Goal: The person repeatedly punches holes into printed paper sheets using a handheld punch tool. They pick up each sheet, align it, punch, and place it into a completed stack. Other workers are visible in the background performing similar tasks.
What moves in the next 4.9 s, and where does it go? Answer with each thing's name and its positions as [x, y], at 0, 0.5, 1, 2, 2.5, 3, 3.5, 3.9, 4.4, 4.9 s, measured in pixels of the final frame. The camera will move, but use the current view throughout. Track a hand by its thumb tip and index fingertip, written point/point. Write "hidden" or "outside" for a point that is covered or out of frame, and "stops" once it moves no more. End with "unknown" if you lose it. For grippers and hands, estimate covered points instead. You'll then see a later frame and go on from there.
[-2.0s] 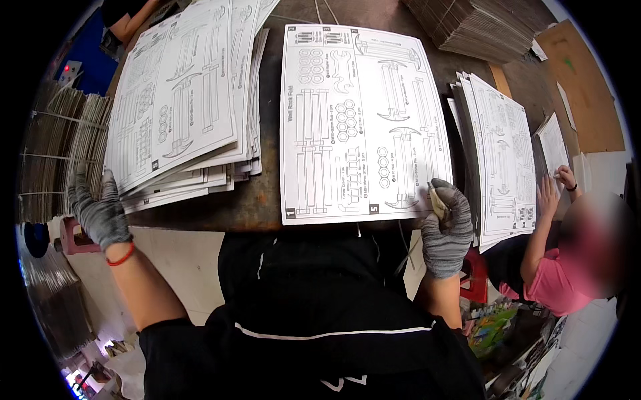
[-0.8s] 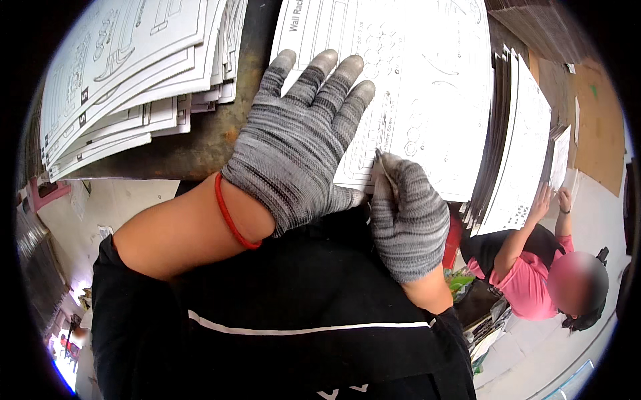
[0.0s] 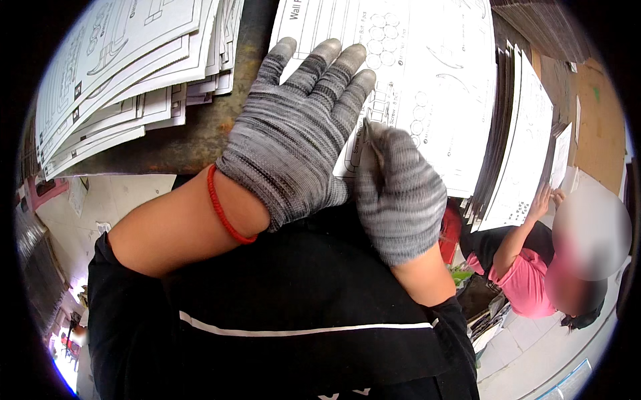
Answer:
small pointed punch tool: [374, 143] [449, 180] [456, 187] [428, 138] [414, 122] [406, 127] [417, 146] [392, 118] [385, 186] [448, 182]
printed paper sheet: [391, 70] [393, 54] [429, 52] [113, 39] stops
printed paper sheet: hidden hidden hidden [399, 61] [399, 61] [399, 61] [399, 61] [399, 61] [399, 61] [407, 44]
left hand: [351, 167]/[366, 71] [289, 165]/[274, 99] [310, 204]/[316, 135] [324, 173]/[340, 92] [347, 188]/[354, 83] [356, 160]/[357, 81] [351, 166]/[359, 79] [354, 173]/[358, 79] [340, 169]/[351, 82] [261, 135]/[244, 120]
right hand: [366, 150]/[373, 132] [432, 172]/[449, 161] [441, 203]/[465, 174] [409, 138]/[420, 117] [400, 121]/[408, 106] [395, 128]/[401, 114] [403, 145]/[405, 131] [380, 119]/[385, 107] [378, 189]/[376, 169] [440, 193]/[456, 174]

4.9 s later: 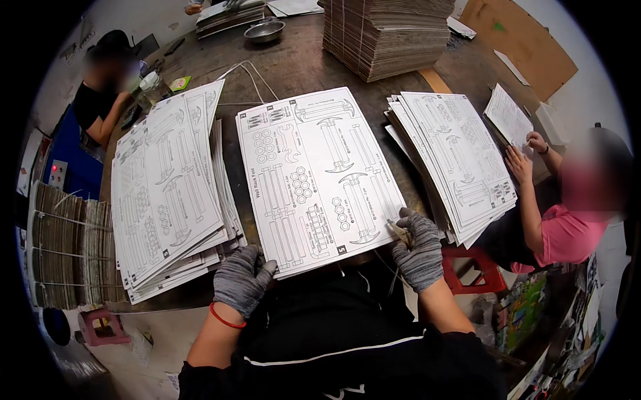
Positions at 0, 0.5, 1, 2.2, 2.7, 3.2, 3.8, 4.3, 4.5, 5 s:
small pointed punch tool: [401, 233] [405, 237] [408, 231] [336, 216] [329, 215] [346, 255] [322, 220] [335, 259] [337, 259] [396, 240]
printed paper sheet: [319, 175] [320, 178] [162, 151] [167, 224] stops
left hand: [271, 264]/[260, 259] [271, 254]/[273, 245] [126, 253]/[121, 236] [330, 270]/[304, 216] [329, 268]/[303, 215] [325, 262]/[301, 213] [326, 265]/[303, 212] [321, 256]/[302, 209] [324, 262]/[302, 211] [281, 266]/[269, 253]
right hand: [402, 244]/[401, 224] [402, 249]/[404, 229] [403, 244]/[407, 222] [329, 220]/[330, 210] [326, 220]/[323, 210] [344, 260]/[340, 252] [318, 225]/[317, 216] [334, 263]/[329, 256] [335, 263]/[332, 254] [394, 246]/[394, 228]

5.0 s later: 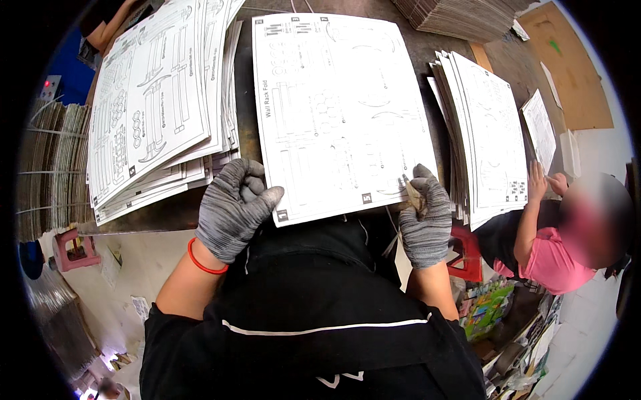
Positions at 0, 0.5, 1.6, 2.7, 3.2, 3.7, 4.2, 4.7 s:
small pointed punch tool: [414, 196] [418, 197] [398, 176] [353, 188] [344, 152] [346, 194] [430, 189] [435, 194]
printed paper sheet: [339, 115] [281, 88] [159, 136] stops
printed paper sheet: hidden [334, 117] [334, 117] [334, 117] [334, 117] [334, 117] [338, 115] [346, 106]
left hand: [280, 195]/[268, 176] [156, 174]/[149, 148] [338, 212]/[328, 139] [337, 202]/[326, 133] [340, 199]/[319, 127] [333, 196]/[322, 127] [282, 200]/[264, 180] [276, 183]/[276, 187]
right hand: [408, 201]/[415, 183] [411, 209]/[421, 183] [389, 181]/[393, 164] [346, 189]/[346, 178] [333, 152]/[336, 143] [338, 194]/[338, 183] [413, 188]/[422, 172] [418, 193]/[431, 176]

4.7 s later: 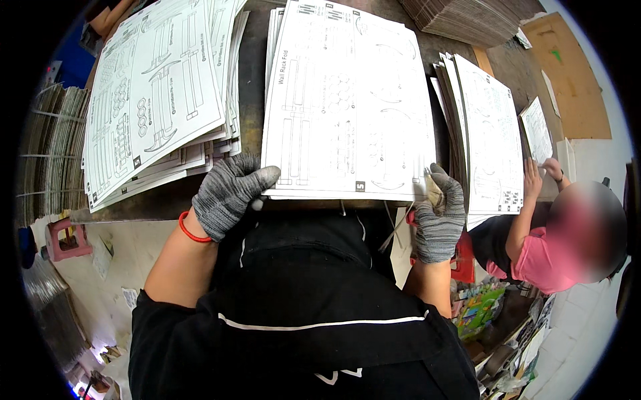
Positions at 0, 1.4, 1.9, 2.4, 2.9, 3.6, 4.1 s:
small pointed punch tool: [434, 192] [422, 146] [434, 143] [365, 136] [368, 184] [347, 144] [361, 186]
printed paper sheet: [351, 100] [154, 85] [158, 107] stops
printed paper sheet: hidden [332, 112] [313, 106] [140, 112] stops
left hand: [278, 172]/[276, 177] [94, 162]/[85, 157] [330, 203]/[340, 138] [340, 197]/[331, 129] [338, 189]/[328, 125] [336, 187]/[328, 124] [329, 186]/[323, 124]
right hand: [417, 190]/[430, 174] [422, 158]/[425, 133] [430, 154]/[437, 127] [355, 135]/[357, 128] [360, 185]/[362, 179] [339, 150]/[342, 140] [357, 192]/[361, 181]

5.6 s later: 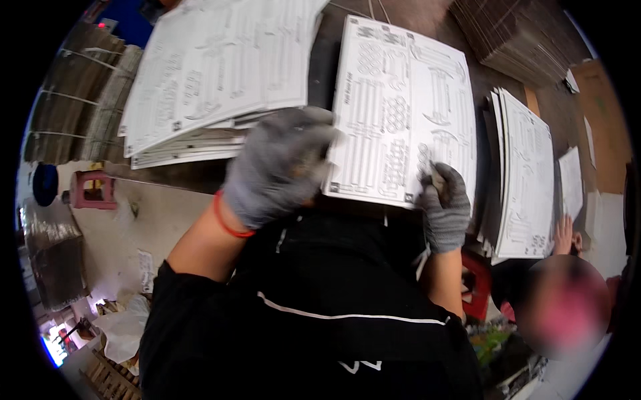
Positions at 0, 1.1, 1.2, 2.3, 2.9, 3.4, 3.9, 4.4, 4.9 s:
small pointed punch tool: [438, 182] [407, 184] [409, 191] [399, 207] [454, 209] [453, 208] [436, 192] [412, 161] [406, 190]
printed paper sheet: [406, 115] [406, 115] [406, 115] [406, 115] [412, 115] [352, 71] [225, 69] [223, 93] [223, 93]
left hand: [329, 171]/[330, 124] [384, 203]/[386, 135] [384, 203]/[388, 135] [383, 199]/[385, 132] [336, 181]/[323, 169] [199, 121]/[191, 96] [162, 119]/[148, 97] [383, 216]/[386, 144] [385, 211]/[385, 143]
right hand: [429, 189]/[435, 167] [399, 179]/[402, 172] [400, 189]/[403, 181] [391, 205]/[392, 198] [445, 206]/[456, 194] [442, 217]/[456, 193] [426, 196]/[432, 177] [404, 159]/[407, 151] [400, 186]/[402, 181]

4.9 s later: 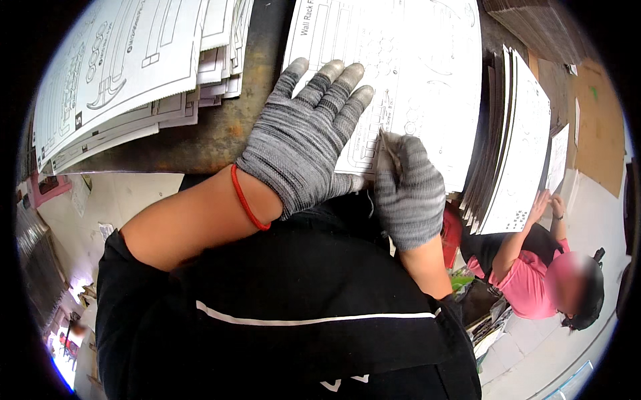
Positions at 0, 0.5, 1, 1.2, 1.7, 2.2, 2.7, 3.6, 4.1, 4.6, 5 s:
small pointed punch tool: [391, 155] [394, 128] [375, 160] [374, 163] [443, 165] [458, 179] [419, 143] [398, 117] [381, 156] [390, 138] [372, 120]
printed paper sheet: [386, 75] [386, 75] [386, 75] [386, 75] [397, 44] [444, 33] [138, 3] [93, 49] stops
left hand: [360, 178]/[365, 88] [358, 175]/[365, 84] [352, 168]/[364, 75] [352, 161]/[360, 60] [296, 135]/[272, 103] [332, 172]/[335, 126] unknown
right hand: [382, 149]/[386, 142] [382, 123]/[385, 113] [363, 158]/[367, 147] [367, 165]/[369, 151] [430, 158]/[449, 147] [441, 172]/[465, 162] [406, 154]/[417, 129] [384, 115]/[390, 101] [372, 156]/[376, 144] [377, 134]/[382, 121] [361, 122]/[368, 112]

